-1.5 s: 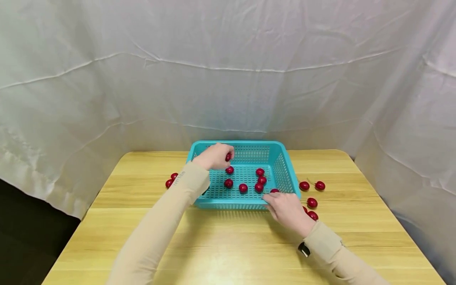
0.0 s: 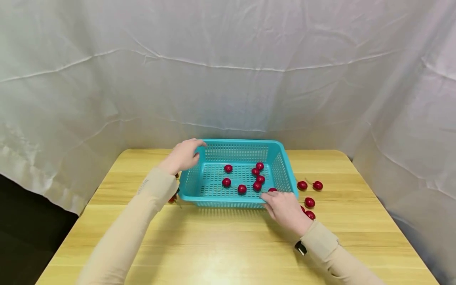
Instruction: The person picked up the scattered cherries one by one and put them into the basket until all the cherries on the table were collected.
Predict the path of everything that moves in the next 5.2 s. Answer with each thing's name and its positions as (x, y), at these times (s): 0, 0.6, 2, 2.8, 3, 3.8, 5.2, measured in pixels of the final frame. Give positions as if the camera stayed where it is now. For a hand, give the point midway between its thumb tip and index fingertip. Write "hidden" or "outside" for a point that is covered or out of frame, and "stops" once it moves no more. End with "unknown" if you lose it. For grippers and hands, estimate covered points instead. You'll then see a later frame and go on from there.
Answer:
red cherry: (172, 199) (172, 199) (172, 198) (168, 195) (168, 194) (161, 185) (222, 157)
left hand: (204, 149) (178, 157) (179, 199) (174, 200) (175, 199) (170, 187) (227, 162)

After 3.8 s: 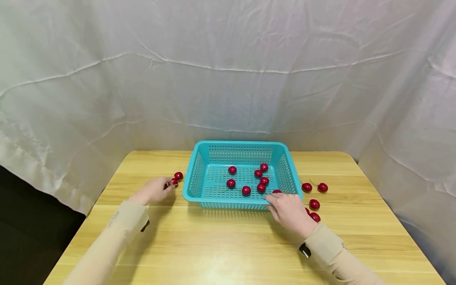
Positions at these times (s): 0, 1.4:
red cherry: (166, 186) (226, 158)
left hand: (175, 188) (231, 163)

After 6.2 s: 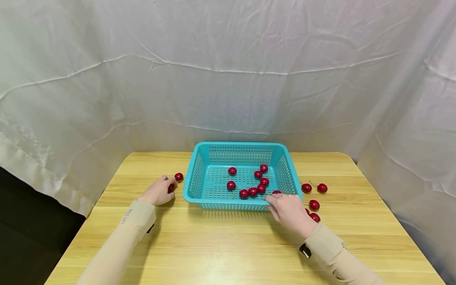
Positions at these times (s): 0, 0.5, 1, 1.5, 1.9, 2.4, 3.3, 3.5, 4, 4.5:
red cherry: (171, 188) (169, 188) (166, 188) (166, 188) (165, 189) (164, 188) (165, 182) (166, 180) (167, 175) (170, 169)
left hand: (177, 191) (172, 194) (171, 193) (172, 190) (172, 192) (171, 192) (171, 186) (171, 184) (173, 178) (175, 172)

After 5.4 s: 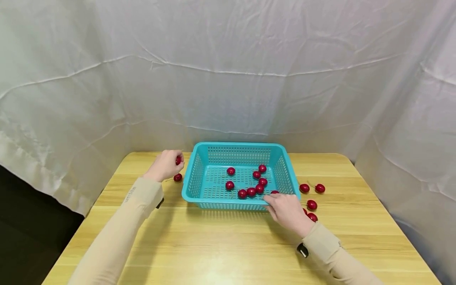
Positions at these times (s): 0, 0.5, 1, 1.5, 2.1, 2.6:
red cherry: (178, 160) (183, 158) (190, 155) (200, 154) (217, 154) (227, 158)
left hand: (183, 163) (189, 160) (196, 159) (206, 158) (223, 158) (232, 163)

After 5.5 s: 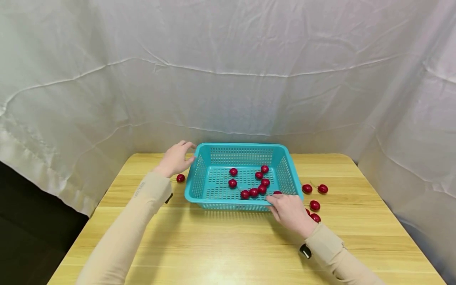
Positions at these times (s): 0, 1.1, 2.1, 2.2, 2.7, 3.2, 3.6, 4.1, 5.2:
red cherry: (180, 178) (180, 178) hidden hidden hidden (181, 184) (178, 186) (176, 187) (174, 178)
left hand: (196, 152) (185, 160) (190, 174) (190, 177) (191, 180) (186, 186) (181, 190) (180, 190) (180, 183)

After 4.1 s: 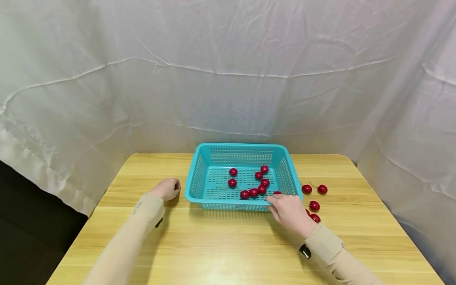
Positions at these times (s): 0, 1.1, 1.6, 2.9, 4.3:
red cherry: (176, 187) (174, 178) (177, 167) (204, 156) (223, 181)
left hand: (180, 191) (180, 183) (182, 172) (210, 158) (229, 165)

